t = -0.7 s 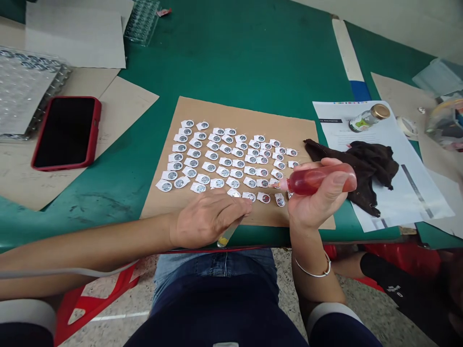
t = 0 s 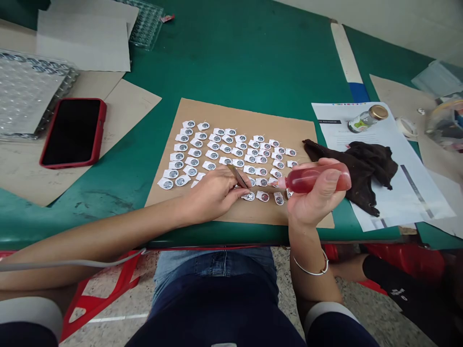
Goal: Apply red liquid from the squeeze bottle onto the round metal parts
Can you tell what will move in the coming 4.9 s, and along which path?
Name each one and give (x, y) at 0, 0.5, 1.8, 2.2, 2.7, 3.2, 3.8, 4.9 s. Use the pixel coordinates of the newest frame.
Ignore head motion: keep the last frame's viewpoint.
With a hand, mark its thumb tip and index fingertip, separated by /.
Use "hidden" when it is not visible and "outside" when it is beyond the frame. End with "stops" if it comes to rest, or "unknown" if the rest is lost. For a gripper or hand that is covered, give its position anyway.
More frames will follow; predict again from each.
red squeeze bottle: (315, 179) (313, 179) (275, 183) (275, 184) (277, 182) (279, 180) (282, 180) (296, 201)
metal tweezers with yellow end: (239, 178) (240, 180) (239, 246) (239, 246) (238, 246) (235, 243) (234, 239) (225, 224)
left hand: (248, 191)/(245, 195) (249, 192)/(246, 197) (250, 222)/(242, 226) (249, 221)/(242, 225) (249, 220)/(241, 226) (247, 218)/(241, 224) (245, 214)/(240, 222) (231, 211)/(231, 217)
right hand: (338, 170)/(324, 163) (333, 170)/(322, 163) (260, 182)/(274, 173) (260, 183)/(274, 173) (260, 180)/(277, 171) (261, 179)/(278, 169) (261, 179)/(279, 170) (284, 197)/(300, 188)

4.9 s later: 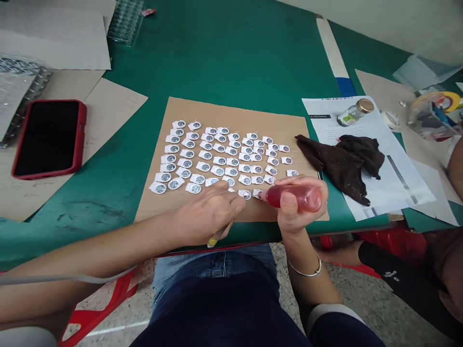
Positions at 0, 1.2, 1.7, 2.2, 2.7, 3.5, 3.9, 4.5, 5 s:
red squeeze bottle: (293, 198) (285, 195) (285, 195) (284, 197) (284, 196) (282, 196) (279, 196) (279, 196) (317, 128)
metal tweezers with yellow end: (223, 226) (223, 226) (221, 212) (220, 205) (220, 203) (221, 201) (221, 198) (221, 197) (226, 180)
left hand: (228, 211)/(228, 218) (227, 211)/(228, 218) (237, 206)/(236, 211) (235, 203)/(239, 205) (236, 201)/(239, 204) (234, 202)/(238, 204) (233, 201)/(237, 203) (234, 201)/(236, 203) (244, 178)/(246, 177)
right hand: (281, 194)/(296, 184) (267, 191)/(284, 182) (268, 193)/(283, 183) (268, 193)/(283, 183) (268, 193)/(283, 184) (266, 194)/(281, 184) (263, 194)/(278, 183) (268, 195)/(283, 183) (319, 117)/(316, 120)

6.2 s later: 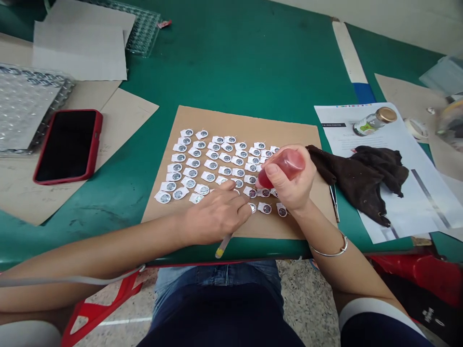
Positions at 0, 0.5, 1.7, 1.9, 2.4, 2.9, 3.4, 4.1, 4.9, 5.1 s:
red squeeze bottle: (282, 168) (273, 172) (276, 166) (277, 168) (276, 169) (276, 177) (305, 201) (292, 199) stops
metal tweezers with yellow end: (229, 234) (232, 239) (231, 237) (230, 236) (228, 230) (230, 206) (231, 189) stops
left hand: (246, 209)/(238, 216) (244, 213)/(240, 218) (246, 212)/(240, 219) (245, 210)/(239, 220) (242, 209)/(234, 219) (240, 202)/(238, 210) (241, 195)/(244, 198) stops
right hand: (265, 168)/(276, 159) (253, 173)/(265, 163) (258, 166)/(271, 159) (258, 167)/(272, 159) (256, 172)/(269, 161) (254, 185)/(269, 169) (289, 191)/(300, 187) (276, 192)/(289, 186) (275, 195)/(289, 188) (274, 195)/(288, 189)

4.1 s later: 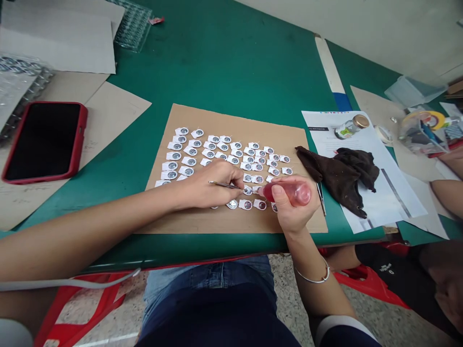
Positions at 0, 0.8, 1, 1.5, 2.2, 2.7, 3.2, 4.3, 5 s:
red squeeze bottle: (287, 194) (286, 196) (286, 196) (285, 197) (284, 196) (281, 196) (351, 160) (270, 168) (272, 165)
metal tweezers with yellow end: (228, 186) (227, 185) (228, 185) (227, 184) (227, 183) (226, 182) (222, 170) (206, 140) (206, 141)
left hand: (239, 193)/(240, 195) (239, 192)/(241, 195) (238, 192)/(240, 195) (238, 192)/(239, 194) (237, 192)/(238, 194) (238, 191)/(239, 193) (243, 182)/(242, 182) (233, 145)/(229, 143) (234, 146)/(231, 143)
right hand: (272, 188)/(284, 181) (272, 190)/(284, 183) (270, 191)/(283, 184) (271, 192)/(282, 185) (267, 193)/(279, 184) (265, 192)/(277, 184) (362, 146)/(344, 143) (254, 168)/(261, 163) (262, 161)/(267, 158)

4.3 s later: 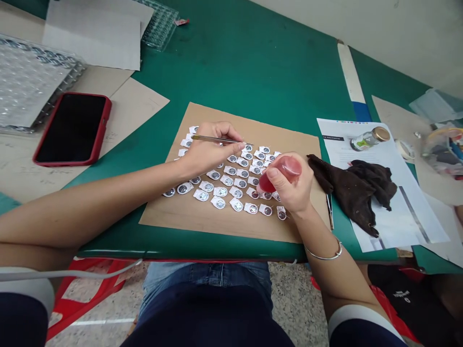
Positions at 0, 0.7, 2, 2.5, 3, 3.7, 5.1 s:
red squeeze bottle: (281, 173) (283, 171) (310, 158) (288, 163) (285, 163) (285, 162) (289, 162)
metal tweezers with yellow end: (219, 140) (219, 141) hidden (237, 213) (237, 216) (237, 214) (233, 197)
right hand: (265, 172)/(272, 167) (273, 166)/(279, 163) (311, 148)/(311, 144) (275, 158)/(284, 155) (269, 160)/(280, 156) (270, 158)/(281, 155) (273, 158)/(286, 154)

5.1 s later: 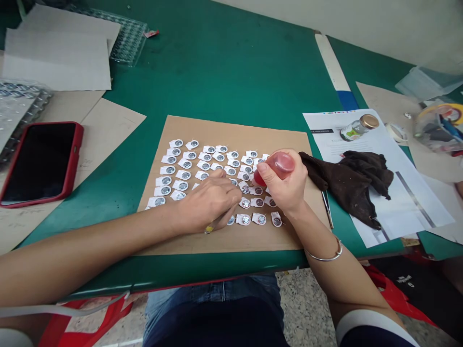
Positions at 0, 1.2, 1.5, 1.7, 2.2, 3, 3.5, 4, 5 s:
red squeeze bottle: (275, 169) (272, 170) (292, 171) (321, 178) (339, 195) (288, 196) (279, 193) stops
metal tweezers with yellow end: (221, 214) (221, 201) (221, 200) (220, 197) (220, 187) (221, 191) stops
left hand: (236, 200)/(229, 209) (234, 196)/(234, 203) (232, 196)/(235, 202) (231, 195)/(233, 201) (229, 191)/(230, 194) (234, 191)/(235, 196) (232, 192)/(233, 197) (232, 193)/(232, 198) (230, 193)/(228, 199)
right hand: (257, 167)/(271, 160) (252, 172)/(268, 162) (275, 167)/(286, 158) (320, 172)/(319, 156) (362, 186)/(341, 175) (276, 189)/(285, 183) (265, 190)/(275, 181) stops

